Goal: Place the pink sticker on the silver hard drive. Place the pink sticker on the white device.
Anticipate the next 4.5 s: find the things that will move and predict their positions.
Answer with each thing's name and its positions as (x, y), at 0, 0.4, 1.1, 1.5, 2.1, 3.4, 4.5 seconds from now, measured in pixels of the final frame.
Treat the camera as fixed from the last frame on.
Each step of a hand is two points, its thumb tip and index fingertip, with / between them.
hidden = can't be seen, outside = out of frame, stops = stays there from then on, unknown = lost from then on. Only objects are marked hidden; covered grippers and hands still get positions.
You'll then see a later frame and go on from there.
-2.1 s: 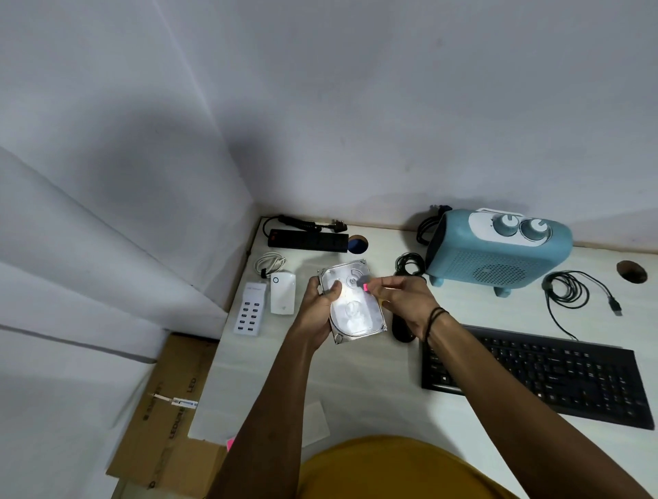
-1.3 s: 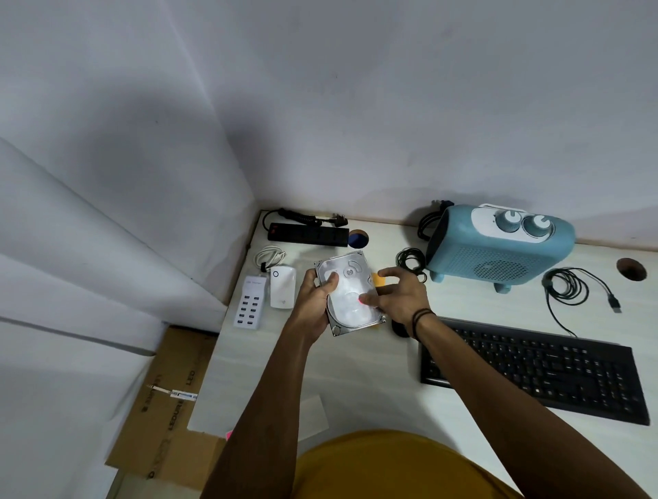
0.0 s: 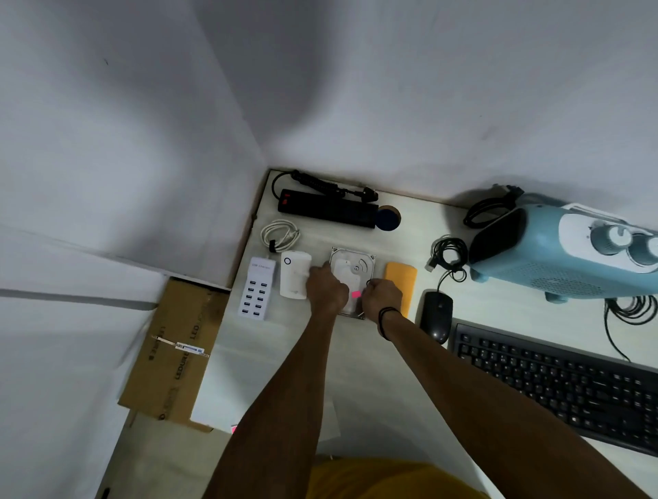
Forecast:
sheet of pink stickers: (329, 422) (329, 422) (283, 428) (294, 408) (341, 389) (318, 388) (298, 380)
pink sticker: hidden hidden hidden (273, 404) (337, 362) (346, 348) (333, 282)
left hand: (335, 288)/(332, 274) (326, 321)/(325, 310) (253, 459)/(258, 452) (272, 431)/(276, 432) (331, 382)/(340, 374) (307, 385)/(303, 380) (327, 276)/(298, 250)
right hand: (374, 295)/(366, 298) (350, 316)/(350, 304) (301, 454)/(296, 404) (285, 443)/(301, 414) (337, 378)/(343, 366) (345, 361)/(346, 356) (335, 286)/(336, 282)

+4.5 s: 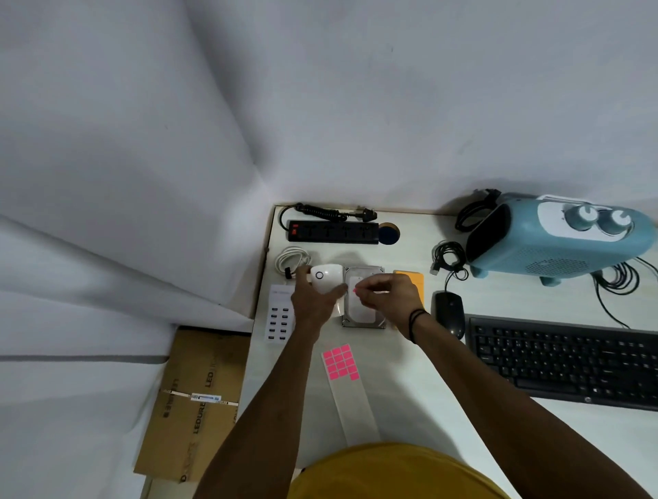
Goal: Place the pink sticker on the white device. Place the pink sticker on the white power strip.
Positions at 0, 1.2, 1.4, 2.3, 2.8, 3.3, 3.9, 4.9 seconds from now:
sheet of pink stickers: (351, 397) (351, 397) (351, 397) (351, 397) (351, 397) (327, 388) (341, 436) (356, 401)
small white device: (328, 286) (345, 299) (339, 302) (320, 301) stops
pink sticker: (356, 290) (350, 283) (349, 286) (324, 288) stops
left hand: (348, 288)/(318, 269) (359, 287)/(344, 275) (343, 287)/(338, 279) (313, 291)/(312, 285) (311, 313)/(299, 300) (336, 411)/(312, 375) (320, 412)/(309, 402) (360, 410)/(357, 398)
right hand: (358, 294)/(358, 289) (356, 288)/(362, 278) (353, 290)/(354, 282) (333, 297)/(330, 289) (339, 315)/(342, 300) (363, 385)/(355, 378) (374, 393)/(366, 385) (378, 404)/(379, 393)

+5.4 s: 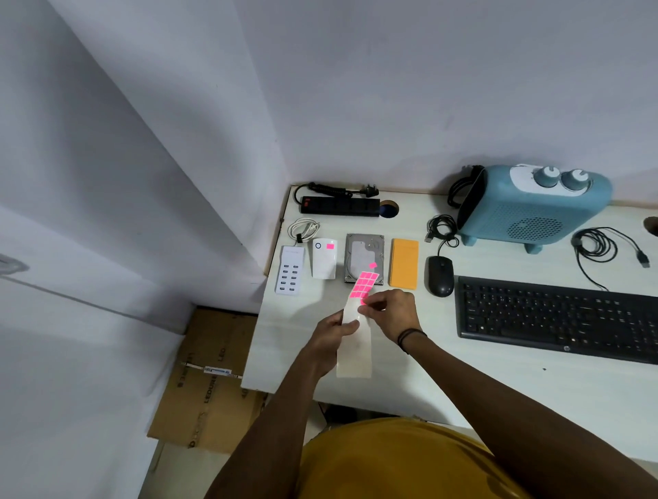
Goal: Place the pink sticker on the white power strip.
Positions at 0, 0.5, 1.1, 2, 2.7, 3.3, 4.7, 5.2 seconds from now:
sheet of pink stickers: (356, 325) (345, 330) (332, 348) stops
white USB power strip with cord: (290, 271) (290, 271) (290, 271) (288, 246) (296, 243) (294, 261) (279, 260) (290, 266)
pink sticker: (363, 303) (362, 300) (344, 282) (334, 248) (290, 226) (291, 242) hidden hidden
left hand: (358, 324)/(363, 316) (345, 330)/(346, 323) (315, 303)/(295, 300) (292, 241)/(279, 237) (279, 233)/(296, 221) (279, 242)/(302, 238) (289, 259)/(271, 253) (300, 265)/(281, 263)
right hand: (360, 310)/(364, 303) (364, 302)/(363, 305) (344, 285)/(346, 278) (333, 249)/(332, 244) (288, 224)/(313, 212) (294, 239)/(308, 238) (286, 210)/(291, 204) (292, 226)/(298, 218)

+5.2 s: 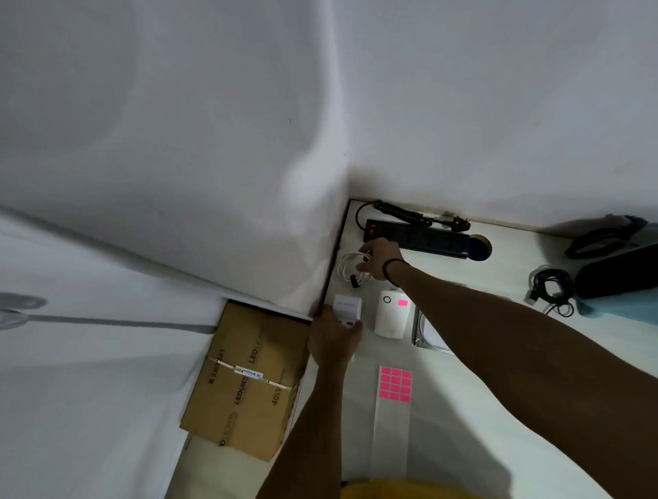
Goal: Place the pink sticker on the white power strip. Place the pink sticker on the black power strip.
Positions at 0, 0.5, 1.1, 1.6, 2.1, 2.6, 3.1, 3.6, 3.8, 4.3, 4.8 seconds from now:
sheet of pink stickers: (392, 422) (392, 422) (385, 428) (395, 421) (444, 449) (454, 458) (430, 458) (446, 420) stops
white USB power strip with cord: (347, 314) (347, 314) (344, 328) stops
pink sticker: hidden hidden hidden (392, 406) (432, 406) (444, 402) (461, 405) (460, 356) (461, 319) (474, 261) (488, 257)
left hand: (363, 324)/(337, 313) (363, 323)/(328, 299) (380, 411)/(365, 398) (392, 427)/(389, 424) (436, 443)/(439, 430) (442, 437)/(449, 426) (415, 443)/(418, 428) (414, 409)/(403, 412) (426, 315)/(415, 320) (412, 255)/(430, 217) (433, 249)/(440, 212)
right hand: (354, 268)/(361, 252) (364, 266)/(364, 251) (411, 421)/(405, 403) (410, 473)/(408, 428) (441, 424)/(439, 413) (455, 423)/(450, 416) (466, 419)/(464, 412) (459, 366)/(463, 358) (464, 323)/(468, 316) (473, 266)/(476, 263) (490, 257)/(490, 256)

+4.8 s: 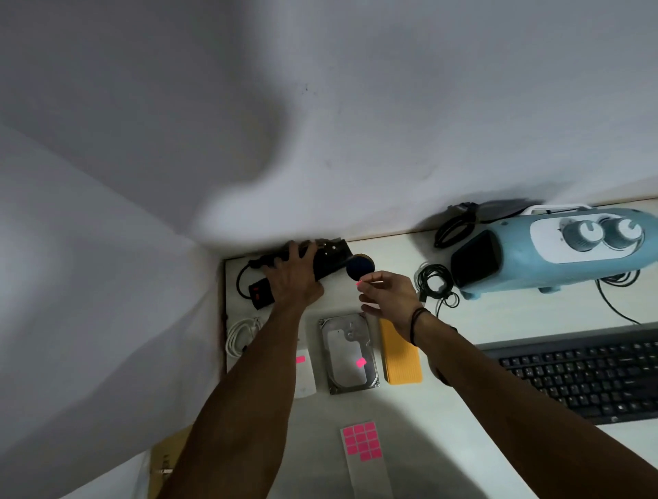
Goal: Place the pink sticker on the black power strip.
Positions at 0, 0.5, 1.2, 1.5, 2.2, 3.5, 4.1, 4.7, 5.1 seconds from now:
black power strip with cord: (303, 273) (319, 283) (356, 383) (349, 397) (341, 413) (337, 289) (311, 285) stops
pink sticker: (360, 284) (376, 247) (367, 322) (356, 334) (338, 331) hidden hidden hidden hidden
left hand: (316, 287)/(311, 248) (334, 248)/(347, 246) (330, 321)/(406, 318) (323, 330)/(398, 347) (308, 334)/(391, 365) (347, 308)/(352, 265) (325, 301)/(318, 272) (354, 335)/(339, 303) (348, 447)/(335, 428)
right hand: (359, 286)/(360, 284) (378, 253)/(376, 253) (365, 332)/(406, 289) (350, 356)/(365, 313) (357, 346)/(344, 306) (357, 251)/(353, 243) (337, 259)/(337, 248) (362, 314)/(362, 302) (382, 455)/(373, 434)

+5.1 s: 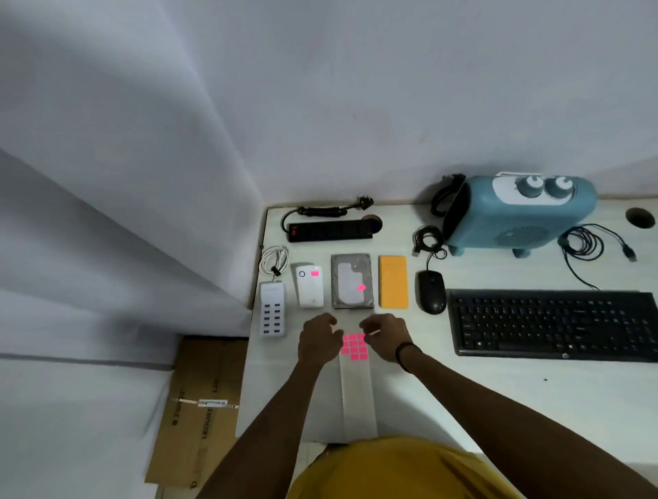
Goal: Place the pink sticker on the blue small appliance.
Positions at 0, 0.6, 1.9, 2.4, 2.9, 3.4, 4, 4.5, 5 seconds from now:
sheet of pink stickers: (358, 386) (358, 385) (377, 388) (416, 385) (441, 352) (441, 352) (441, 352) (441, 352) hidden
blue fan heater: (519, 212) (519, 212) (519, 212) (519, 212) (519, 212) (510, 209) (508, 204) (525, 173) (521, 161)
pink sticker: (355, 357) (355, 357) (399, 350) (443, 335) (449, 270) (493, 251) (537, 244) (604, 182) (657, 131)
left hand: (342, 333)/(334, 324) (357, 367)/(353, 367) (366, 372)/(372, 369) (403, 364)/(395, 365) (432, 266)/(430, 263) (561, 221)/(577, 165) (566, 199)/(566, 156) (541, 167)/(516, 113) (537, 188)/(504, 122)
right hand: (367, 338)/(362, 327) (379, 395)/(362, 370) (401, 357)/(399, 354) (445, 342)/(449, 336) (455, 270)/(459, 269) (498, 248)/(504, 249) (544, 246)/(547, 241) (620, 181)/(609, 177) outside

